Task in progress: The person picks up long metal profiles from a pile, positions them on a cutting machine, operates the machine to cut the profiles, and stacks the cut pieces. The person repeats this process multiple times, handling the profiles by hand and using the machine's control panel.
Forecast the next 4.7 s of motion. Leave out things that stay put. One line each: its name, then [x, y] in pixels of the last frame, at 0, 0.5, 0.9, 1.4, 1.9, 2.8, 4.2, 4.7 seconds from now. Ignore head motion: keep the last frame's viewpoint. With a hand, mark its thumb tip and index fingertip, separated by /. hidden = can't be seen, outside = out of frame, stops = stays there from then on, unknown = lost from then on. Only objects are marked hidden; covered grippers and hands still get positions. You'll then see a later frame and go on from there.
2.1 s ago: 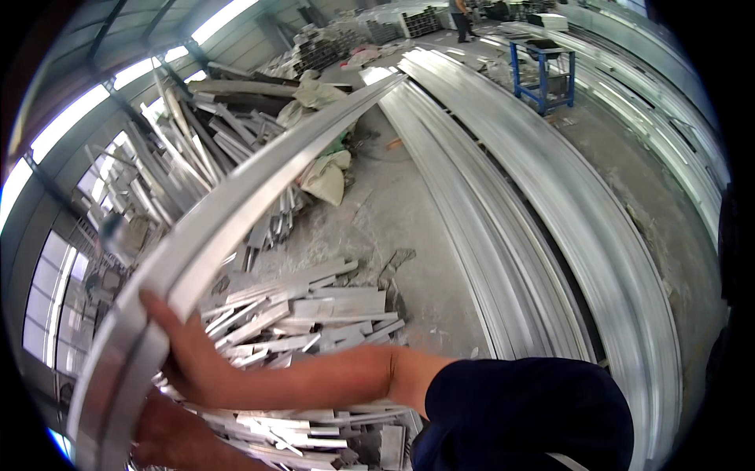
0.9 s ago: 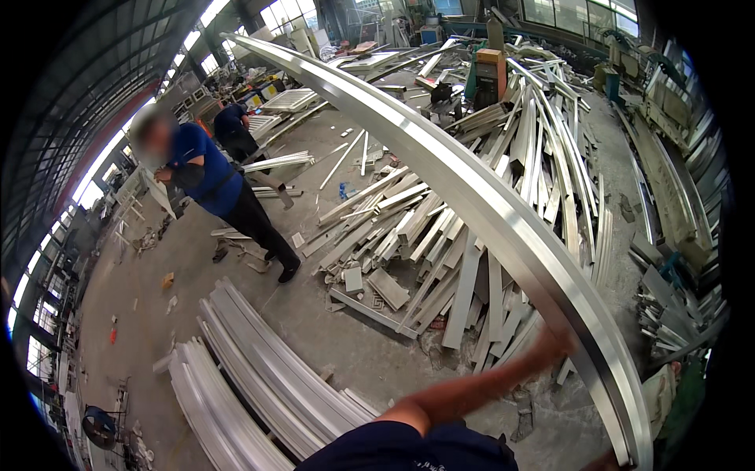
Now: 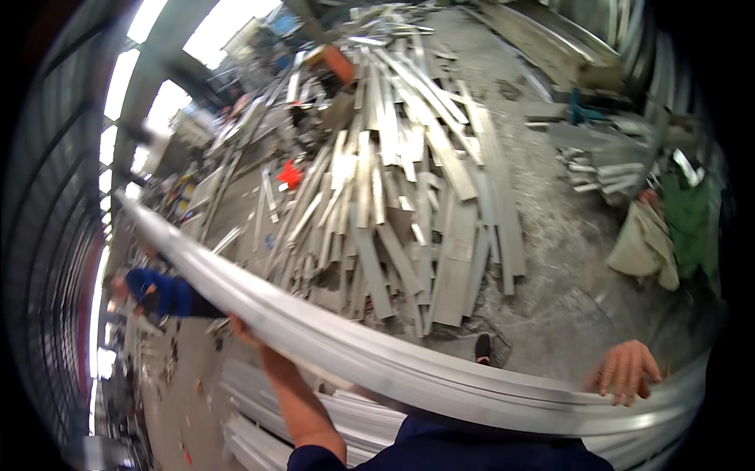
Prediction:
bundle of long aluminum profiles: [407, 374] [380, 292] [372, 246] [400, 253] [433, 212] [521, 91] [509, 28] [486, 7]
left hand: [231, 315]/[241, 290] [207, 243]/[211, 230] [220, 198]/[232, 198] [237, 181]/[244, 185] [269, 168]/[281, 173] [439, 72]/[424, 83] [456, 13]/[454, 20] outside
right hand: [644, 392]/[658, 378] [596, 336]/[574, 319] [550, 271]/[513, 252] [509, 248]/[470, 227] [586, 214]/[548, 189] [658, 126]/[643, 109] [559, 28]/[546, 26] outside

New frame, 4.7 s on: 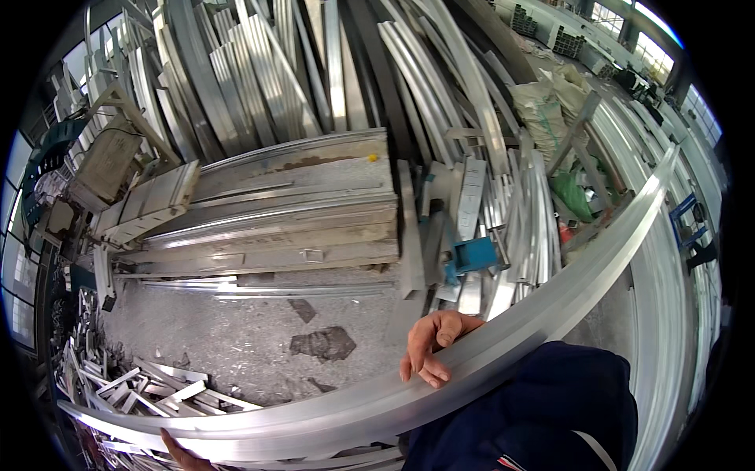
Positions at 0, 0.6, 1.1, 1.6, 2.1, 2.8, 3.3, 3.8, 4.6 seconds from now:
bundle of long aluminum profiles: [377, 410] [155, 320] [116, 258] [105, 231] [111, 212] [106, 209] [106, 209] [243, 175] [308, 162]
left hand: [161, 433]/[169, 423] [111, 330]/[117, 326] [89, 266]/[91, 264] [90, 233]/[99, 225] [95, 213]/[103, 214] [141, 315]/[144, 318] [121, 225]/[120, 216] [185, 182]/[188, 169] [248, 158]/[249, 151]
right hand: [445, 341]/[424, 370] [203, 257]/[188, 273] [156, 193]/[146, 202] [128, 195]/[128, 204] [126, 235]/[123, 243] [110, 273]/[114, 277] [168, 218]/[177, 218] [244, 164]/[268, 179] [311, 150]/[326, 159]

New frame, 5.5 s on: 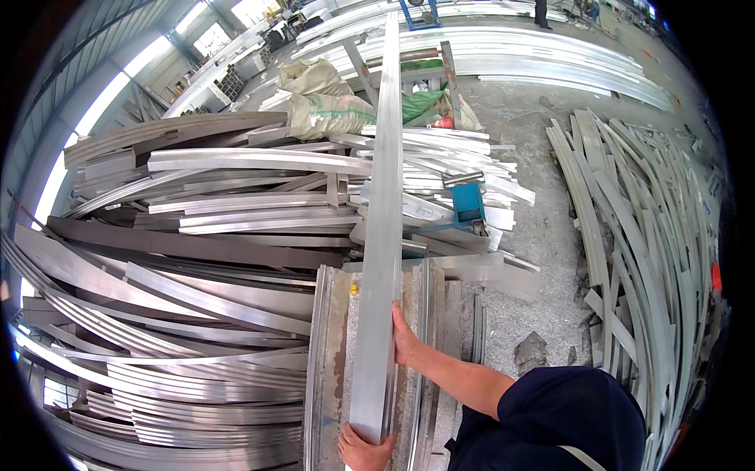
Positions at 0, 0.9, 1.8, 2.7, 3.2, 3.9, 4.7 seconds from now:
bundle of long aluminum profiles: [377, 300] outside outside outside outside outside hidden
left hand: [390, 436]/[349, 425] outside outside unknown
right hand: [398, 300]/[367, 314] [497, 406]/[497, 399] unknown

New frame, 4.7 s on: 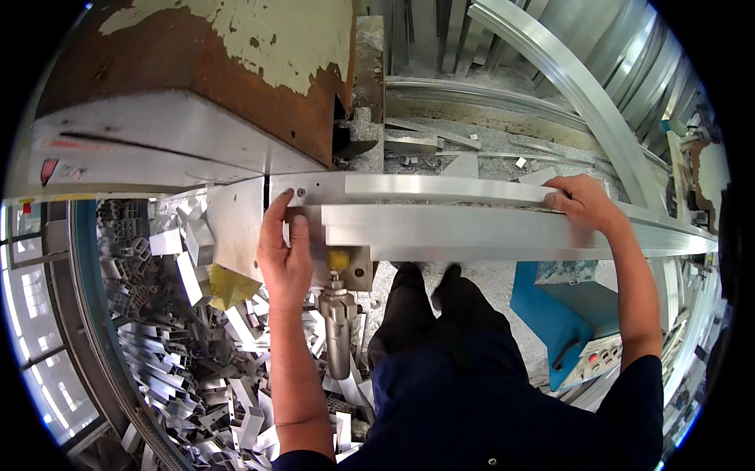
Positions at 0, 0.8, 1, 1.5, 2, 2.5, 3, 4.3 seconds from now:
bundle of long aluminum profiles: [519, 224] [545, 219] [567, 229] [592, 228] [593, 224] [521, 221] [497, 207] [494, 219]
left hand: [297, 220]/[284, 198] [283, 206]/[279, 196] [264, 222]/[264, 207] [240, 243]/[228, 230] [282, 271]/[266, 233] [310, 252]/[273, 215] [272, 243]/[269, 226] [277, 221]/[280, 197]
right hand: [546, 199]/[554, 193] [549, 211]/[555, 199] [539, 193]/[540, 194] [398, 208]/[419, 210] [441, 282]/[445, 226] [492, 223]/[505, 193] [502, 247]/[488, 172] [594, 224]/[569, 216]

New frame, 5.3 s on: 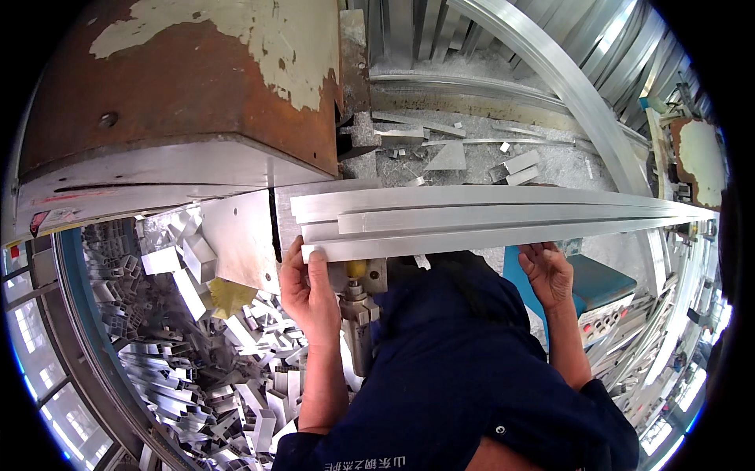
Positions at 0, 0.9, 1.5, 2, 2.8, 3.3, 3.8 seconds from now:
bundle of long aluminum profiles: [495, 218] [483, 220] [504, 223] [481, 222] [443, 225] [430, 227] [431, 227]
left hand: [313, 255]/[309, 243] [297, 264]/[294, 256] [264, 262]/[274, 253] [293, 245]/[266, 217] [291, 245]/[284, 214] [294, 244]/[286, 213] [305, 245]/[284, 209]
right hand: [554, 240]/[540, 229] [525, 235]/[518, 232] [503, 265]/[495, 266] [498, 228]/[498, 210] [460, 225]/[460, 215] [436, 236]/[435, 225] [437, 210]/[429, 185]

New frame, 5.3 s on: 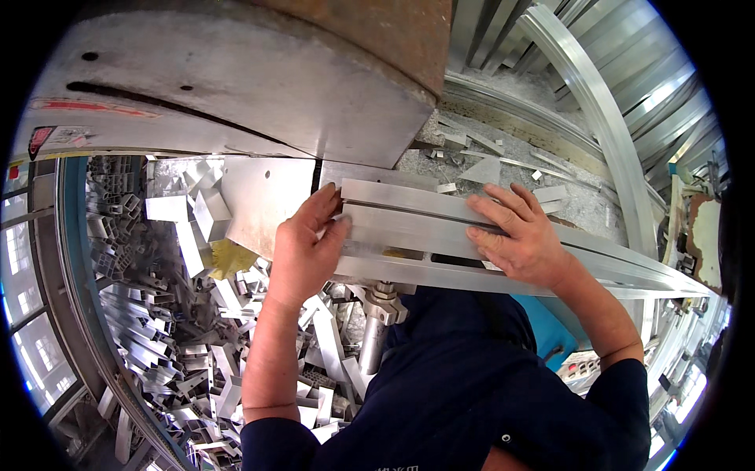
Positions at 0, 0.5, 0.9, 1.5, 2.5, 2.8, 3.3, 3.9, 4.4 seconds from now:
bundle of long aluminum profiles: [478, 244] [480, 245] [472, 244] [443, 242] [483, 234] [475, 237] [473, 236] [476, 234] [464, 230]
left hand: [343, 220]/[327, 186] [337, 232]/[330, 185] [338, 228]/[332, 180] [352, 270]/[318, 241] [375, 248]/[357, 244] [374, 248]/[357, 247] [354, 250]/[320, 222] [359, 252]/[339, 225] [373, 249]/[351, 234]
right hand: [491, 246]/[478, 235] [487, 248]/[476, 235] [487, 247]/[475, 233] [484, 260]/[481, 205] [509, 264]/[506, 203] [501, 251]/[497, 208] [494, 273]/[500, 250] [513, 272]/[520, 258] [518, 271]/[524, 255]

